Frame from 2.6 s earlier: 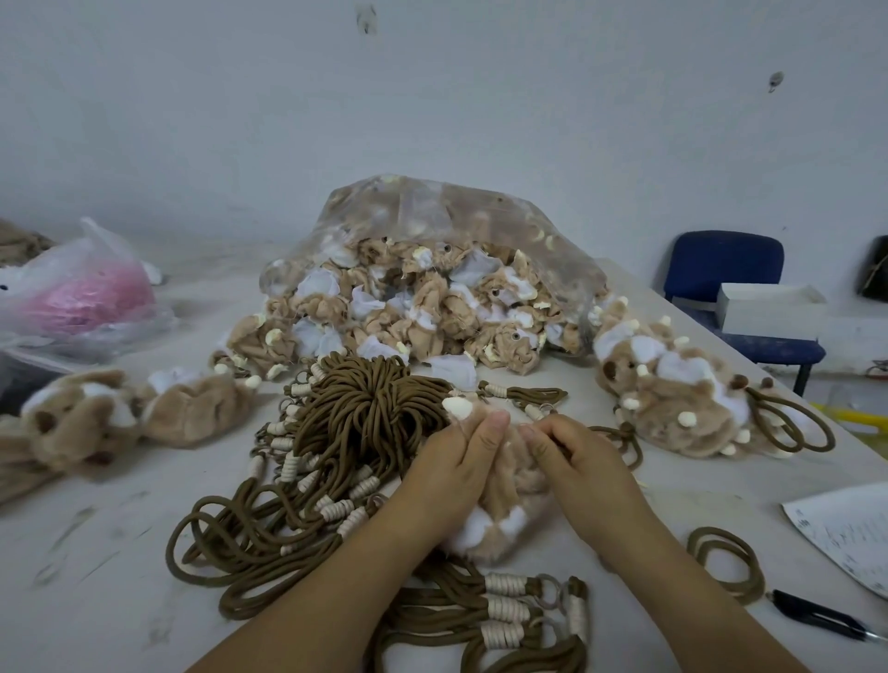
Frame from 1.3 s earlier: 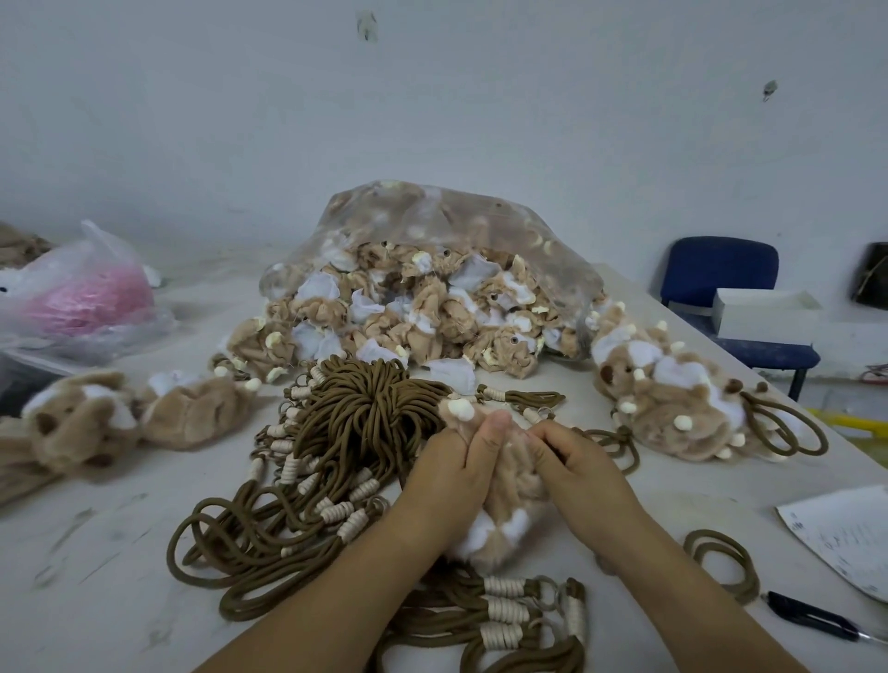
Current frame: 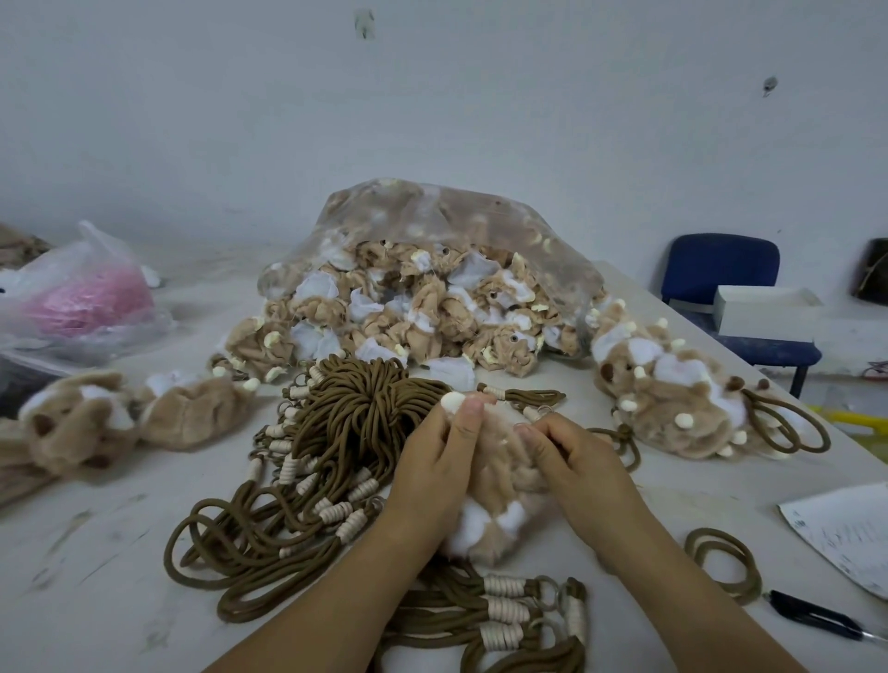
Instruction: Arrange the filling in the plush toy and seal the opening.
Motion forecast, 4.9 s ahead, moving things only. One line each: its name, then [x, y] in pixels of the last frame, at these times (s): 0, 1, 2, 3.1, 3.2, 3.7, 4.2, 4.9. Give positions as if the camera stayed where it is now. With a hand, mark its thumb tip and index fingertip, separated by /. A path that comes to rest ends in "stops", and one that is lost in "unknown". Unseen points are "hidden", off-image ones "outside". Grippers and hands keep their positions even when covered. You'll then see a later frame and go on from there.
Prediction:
tan and white plush toy: [497, 479] [492, 467] [492, 477] [504, 472] [507, 474] [505, 454] [487, 449] [493, 418]
thin wooden stick: hidden hidden hidden hidden hidden hidden [524, 437] [535, 411]
left hand: [476, 401]/[496, 413] [475, 404]/[487, 432] [457, 396]/[487, 442] [484, 403]/[492, 429] [494, 404]/[504, 434] [482, 410]/[492, 432] [452, 388]/[464, 398] [446, 422]/[463, 392]
right hand: [516, 426]/[527, 459] [521, 424]/[542, 463] [518, 431]/[535, 470] [520, 419]/[536, 462] [523, 419]/[538, 461] [546, 411]/[549, 450] [534, 435]/[550, 464] [554, 412]/[556, 449]

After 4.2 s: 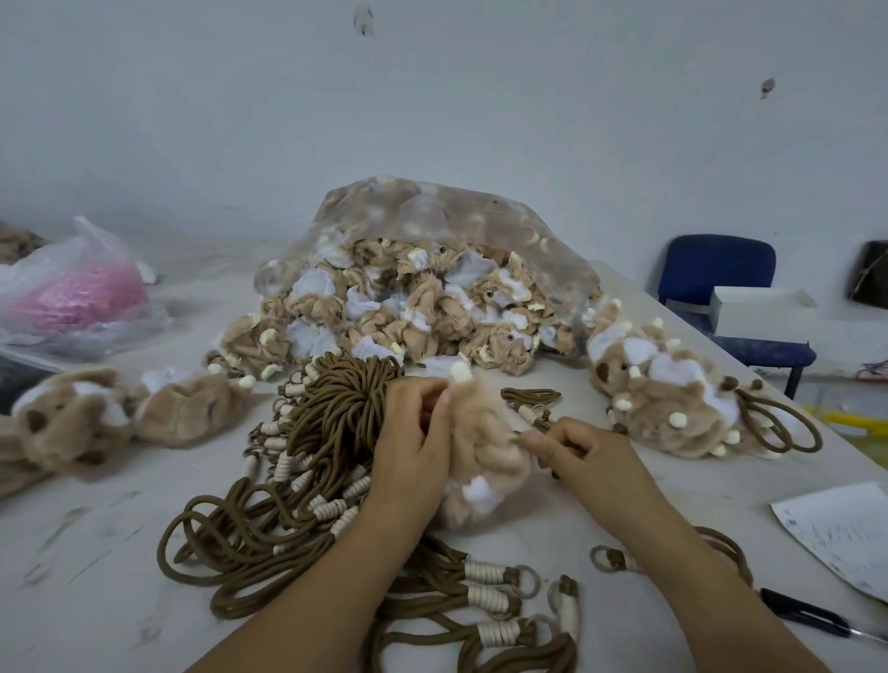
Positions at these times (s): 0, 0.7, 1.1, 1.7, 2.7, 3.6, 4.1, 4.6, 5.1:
tan and white plush toy: [481, 447] [489, 416] [464, 453] [493, 424] [483, 431] [477, 418] [495, 430] [501, 442] [507, 443]
thin wooden stick: [519, 436] [530, 409] [507, 454] hidden hidden [541, 403] [583, 433] [585, 441] [557, 432]
left hand: [447, 386]/[459, 396] [442, 420]/[459, 390] [423, 416]/[447, 376] [524, 455]/[491, 399] [500, 420]/[483, 396] [451, 398]/[477, 388] [481, 417]/[483, 400] [481, 432]/[489, 403] [503, 443]/[512, 427]
right hand: [528, 433]/[545, 463] [549, 411]/[550, 448] [515, 448]/[537, 470] [541, 415]/[550, 455] [525, 425]/[546, 463] [560, 401]/[584, 453] [550, 417]/[574, 447] [540, 420]/[564, 455] [525, 424]/[545, 457]

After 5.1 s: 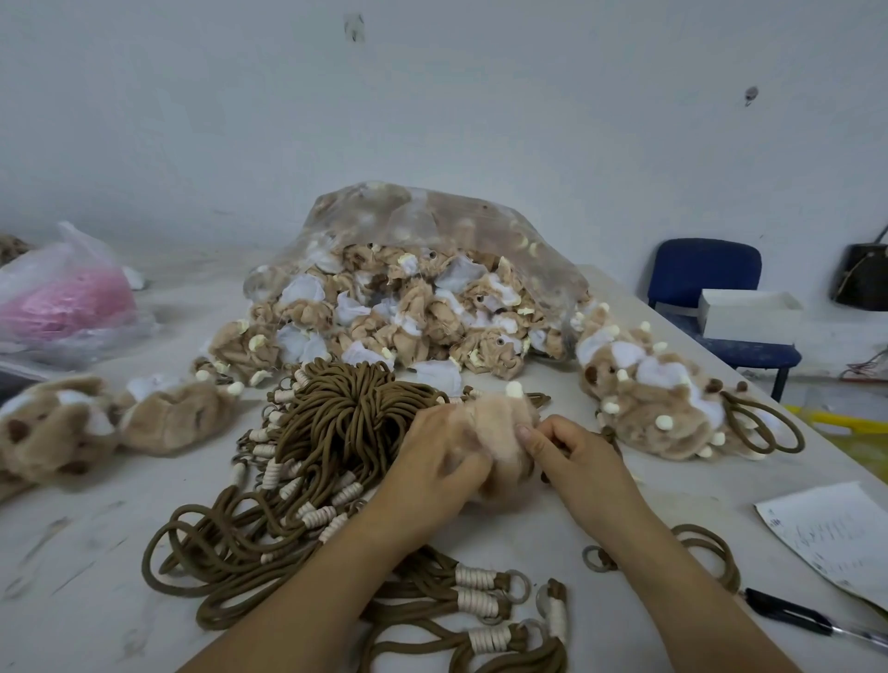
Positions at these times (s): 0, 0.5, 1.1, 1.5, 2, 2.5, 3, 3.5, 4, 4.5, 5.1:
tan and white plush toy: [495, 447] [475, 445] [483, 438] [478, 448] [478, 449] [480, 446] [495, 453] [475, 448] [488, 448] [487, 460] [467, 440]
thin wooden stick: [545, 436] [521, 428] [515, 426] [512, 424] [504, 431] [512, 431] [512, 427] [512, 424] hidden hidden [506, 430]
left hand: [491, 448]/[500, 431] [463, 414]/[462, 417] [469, 415]/[478, 430] [457, 406]/[459, 427] [466, 410]/[451, 428] [468, 414]/[454, 422] [492, 432]/[490, 416] [441, 400]/[458, 419] [466, 415]/[479, 429] [466, 406]/[486, 427] [432, 395]/[451, 407]

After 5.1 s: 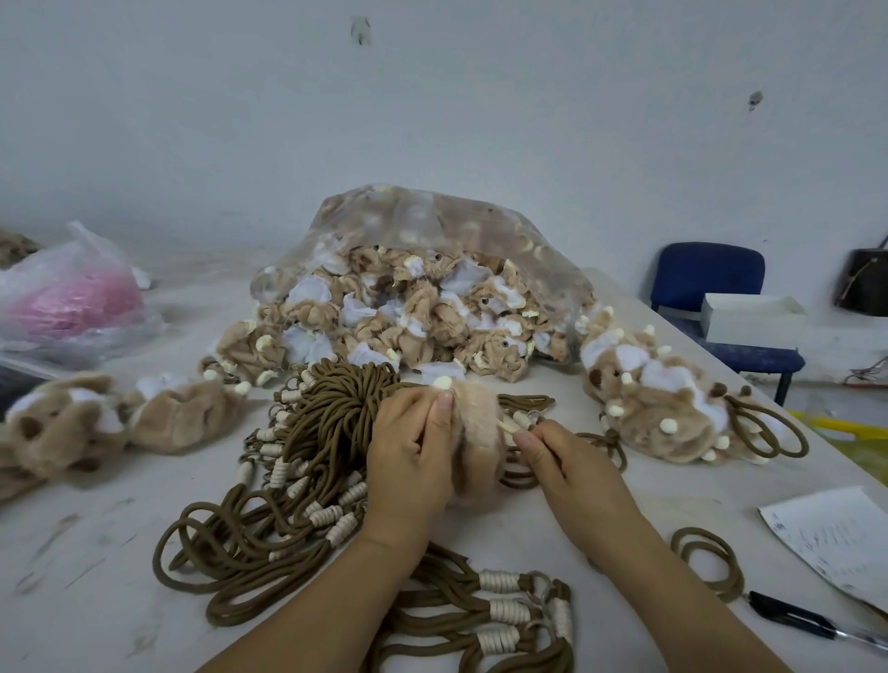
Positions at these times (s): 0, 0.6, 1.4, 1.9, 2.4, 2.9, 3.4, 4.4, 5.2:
tan and white plush toy: [473, 441] [491, 446] [472, 450] [480, 455] [486, 456] [468, 444] [480, 445] [491, 423] [504, 442]
thin wooden stick: [512, 432] [521, 439] [533, 448] [542, 453] [552, 459] [526, 435] [526, 434] [537, 425] [557, 427]
left hand: [439, 397]/[458, 408] [462, 403]/[480, 429] [425, 402]/[443, 439] [431, 409]/[437, 451] [452, 407]/[464, 438] [417, 389]/[435, 419] [435, 400]/[465, 412] [459, 374]/[474, 412] [480, 383]/[489, 418]
right hand: [521, 437]/[527, 463] [512, 433]/[525, 467] [516, 442]/[540, 476] [537, 451]/[546, 479] [538, 449]/[554, 482] [515, 433]/[546, 467] [511, 423]/[536, 464] [535, 425]/[540, 457] [552, 422]/[554, 450]

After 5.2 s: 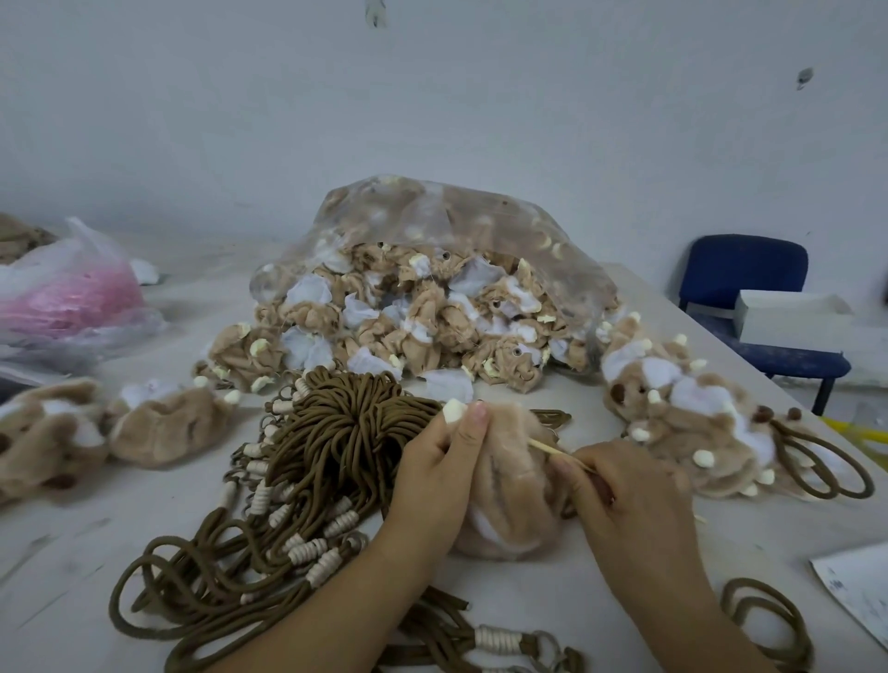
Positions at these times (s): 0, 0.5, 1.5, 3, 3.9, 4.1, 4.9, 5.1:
tan and white plush toy: [508, 479] [519, 508] [521, 503] [527, 444] [529, 478] [523, 471] [537, 461] [545, 462]
thin wooden stick: [572, 461] [553, 461] [574, 482] hidden hidden hidden hidden hidden
left hand: [481, 412]/[493, 446] [515, 412]/[507, 487] [502, 412]/[503, 474] [485, 432]/[491, 395] [547, 433]/[527, 432] [527, 434]/[500, 413] [530, 435]/[506, 424] [530, 436]/[526, 425]
right hand: [566, 457]/[567, 486] [558, 462]/[553, 488] [546, 461]/[562, 506] [586, 459]/[611, 497] [569, 465]/[597, 508] [572, 462]/[601, 503] [571, 463]/[602, 500] [581, 461]/[608, 498]

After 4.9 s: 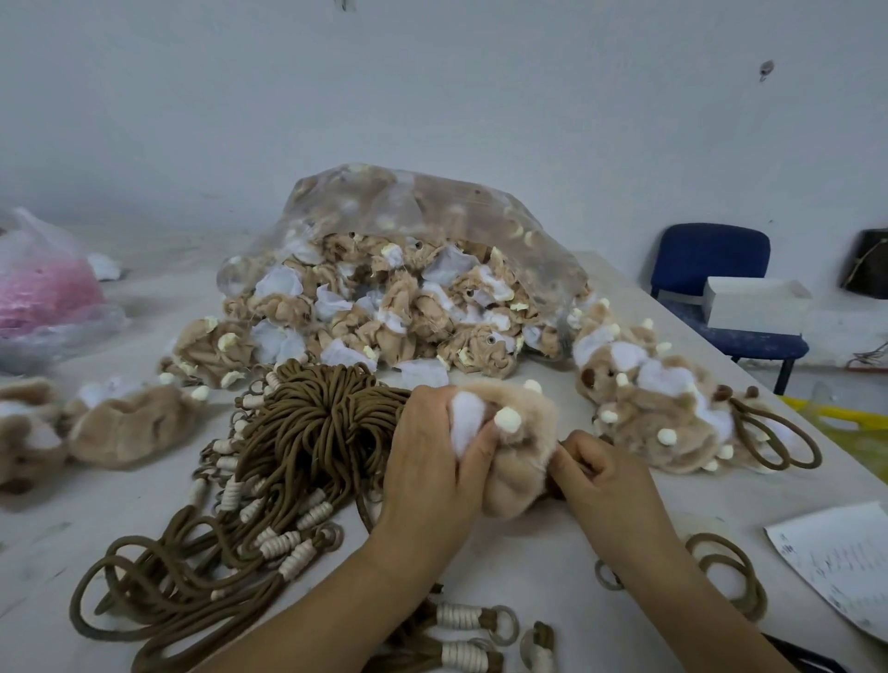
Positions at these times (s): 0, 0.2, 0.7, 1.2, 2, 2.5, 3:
tan and white plush toy: [505, 445] [513, 446] [496, 442] [512, 467] [503, 466] [527, 489] [502, 476]
left hand: [498, 420]/[475, 410] [498, 421]/[495, 411] [481, 409]/[469, 400] [502, 431]/[513, 419] [487, 419]/[482, 431] [527, 447]/[511, 511] [473, 410]/[483, 435]
right hand: [540, 446]/[571, 482] [550, 445]/[577, 479] [556, 445]/[587, 480] [555, 448]/[583, 481] [553, 445]/[593, 480] [550, 464]/[563, 485] [547, 442]/[584, 483]

